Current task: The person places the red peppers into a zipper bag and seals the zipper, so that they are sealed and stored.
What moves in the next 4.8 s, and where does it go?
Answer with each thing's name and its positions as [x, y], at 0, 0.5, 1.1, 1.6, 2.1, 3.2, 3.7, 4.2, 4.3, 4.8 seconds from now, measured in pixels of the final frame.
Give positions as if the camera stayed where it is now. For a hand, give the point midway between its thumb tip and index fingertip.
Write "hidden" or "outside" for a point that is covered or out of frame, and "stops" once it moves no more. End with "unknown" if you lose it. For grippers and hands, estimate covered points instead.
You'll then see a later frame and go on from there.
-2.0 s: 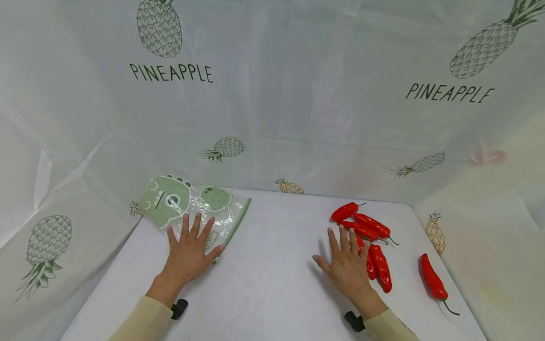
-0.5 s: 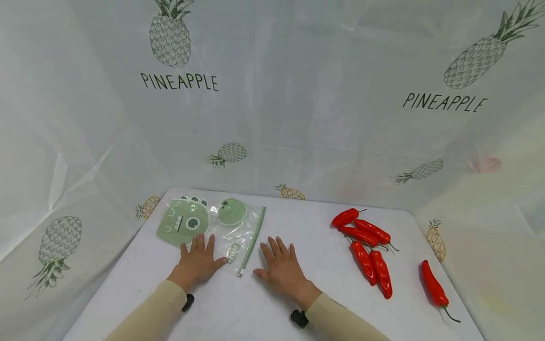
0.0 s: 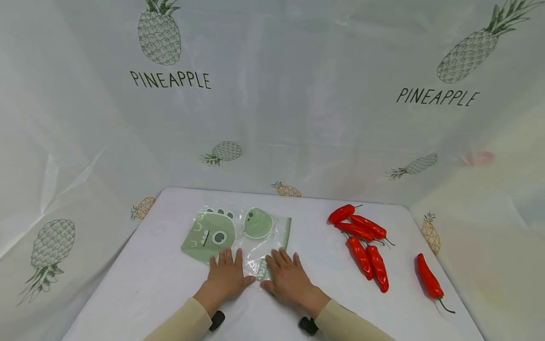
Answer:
clear zipper bag with green dinosaur print: [238, 240] [232, 250] [227, 258] [226, 259] [226, 259] [225, 259] stops
red pepper: [428, 278] [428, 278] [428, 278] [428, 278] [428, 278] [428, 278] [428, 278] [426, 273] [424, 273] [409, 268]
left hand: [245, 269] [246, 282] [242, 287] [238, 287] [272, 254] [278, 250] [275, 249] [273, 248] stops
right hand: [265, 274] [271, 281] [268, 294] [287, 290] [322, 270] [404, 249] [438, 256] [433, 267] [431, 267] [417, 264]

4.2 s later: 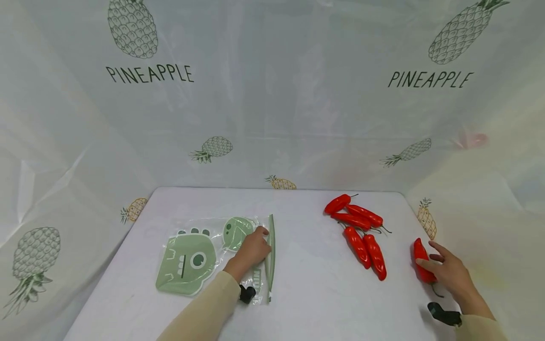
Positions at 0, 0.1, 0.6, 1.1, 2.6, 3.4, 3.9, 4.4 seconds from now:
clear zipper bag with green dinosaur print: [219, 258] [219, 258] [216, 257] [213, 255] [216, 253] [214, 247] [216, 247] [223, 246]
red pepper: [422, 261] [420, 261] [406, 257] [405, 253] [404, 251] [398, 242] [362, 234] [302, 232]
right hand: [430, 254] [428, 254] [414, 252] [414, 247] [414, 248] [409, 237] [368, 229] [304, 227]

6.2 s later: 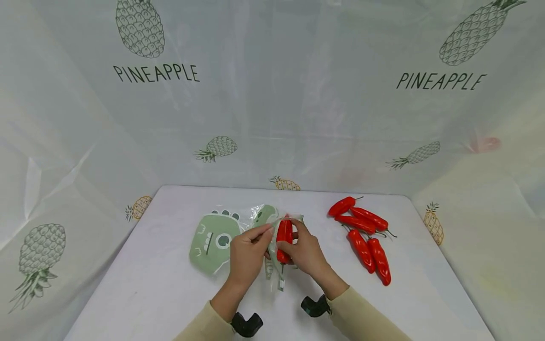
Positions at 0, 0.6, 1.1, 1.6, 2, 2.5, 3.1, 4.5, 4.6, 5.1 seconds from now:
red pepper: [380, 260] [380, 260] [380, 260] [380, 260] [380, 260] [380, 260] [377, 259] [373, 238] [370, 237] [348, 236]
right hand: [285, 235] [280, 230] [276, 232] [318, 232] [369, 230] [387, 244] [382, 247] [385, 228] [381, 226] [359, 223]

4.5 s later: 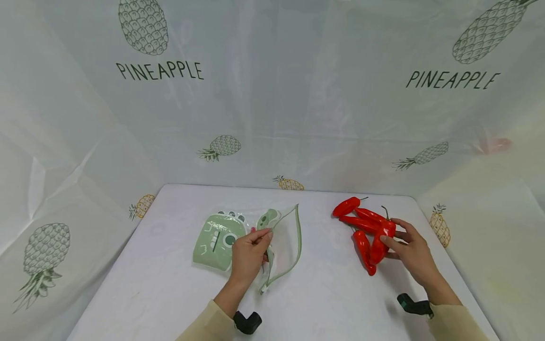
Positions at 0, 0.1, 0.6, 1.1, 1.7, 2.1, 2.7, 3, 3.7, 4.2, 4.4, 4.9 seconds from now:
red pepper: [381, 242] [378, 241] [357, 239] [342, 241] [329, 243] [318, 248] [306, 258] [301, 258] [291, 249] [287, 252] [288, 251] [281, 260]
left hand: [274, 235] [274, 235] [273, 235] [273, 236] [273, 235] [275, 235] [281, 236] [288, 239] [294, 240] [283, 233] [279, 230] [277, 230]
right hand: [391, 229] [387, 228] [365, 224] [348, 227] [334, 228] [321, 233] [307, 242] [301, 242] [291, 233] [286, 240] [287, 239] [287, 236]

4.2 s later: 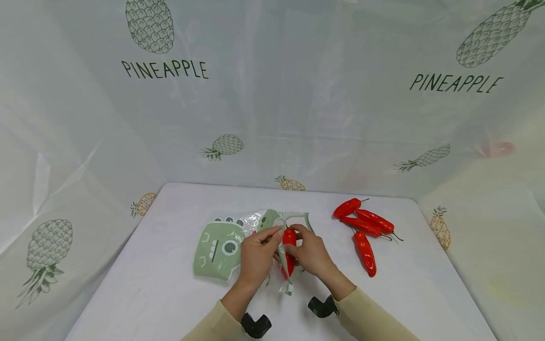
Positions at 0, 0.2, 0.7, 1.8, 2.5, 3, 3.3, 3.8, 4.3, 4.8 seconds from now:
red pepper: [289, 252] [290, 251] [281, 263] stops
red pepper: [365, 254] [365, 254] [365, 254] [365, 254] [365, 254] [358, 253] [354, 252] [349, 248] [345, 240] [339, 236]
right hand: [288, 240] [289, 239] [289, 236] [347, 228] [376, 240] [367, 242] [360, 241] [351, 238] [352, 232] [347, 229]

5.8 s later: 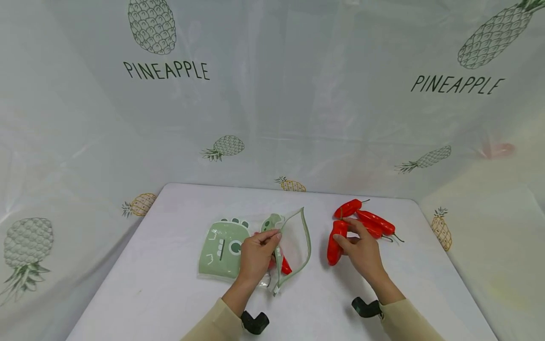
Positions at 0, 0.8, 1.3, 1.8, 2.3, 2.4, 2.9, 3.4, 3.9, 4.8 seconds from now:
red pepper: [336, 242] [330, 244] [317, 254] [306, 261] [304, 256] [303, 254] [296, 254] [293, 250] [289, 253] [292, 256]
left hand: [282, 236] [283, 237] [284, 237] [290, 239] [298, 245] [299, 245] [293, 238] [287, 233] [285, 233] [288, 237]
right hand: [343, 230] [335, 231] [320, 239] [306, 245] [304, 240] [303, 238] [296, 240] [294, 237] [294, 237] [299, 236]

